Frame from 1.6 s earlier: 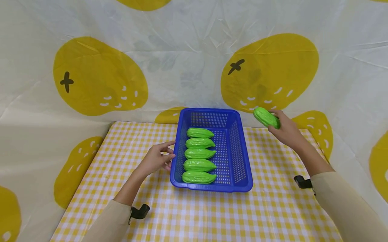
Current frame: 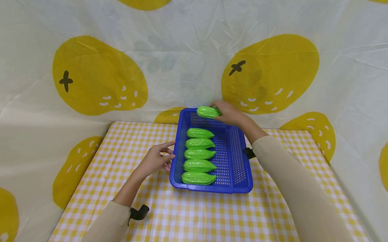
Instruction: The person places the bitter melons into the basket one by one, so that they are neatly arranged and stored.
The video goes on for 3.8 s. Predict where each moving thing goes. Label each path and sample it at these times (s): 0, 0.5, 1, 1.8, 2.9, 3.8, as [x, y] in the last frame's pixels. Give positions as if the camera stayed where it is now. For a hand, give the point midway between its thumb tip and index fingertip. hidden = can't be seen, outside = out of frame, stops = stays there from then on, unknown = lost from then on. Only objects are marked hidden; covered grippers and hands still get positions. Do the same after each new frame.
green bitter melon: [209, 112] [203, 117] [200, 123] stops
left hand: [179, 150] [179, 150] [179, 150] [179, 150] [179, 150] [171, 138]
right hand: [216, 113] [209, 117] [207, 122] [206, 124] [208, 122] [217, 113]

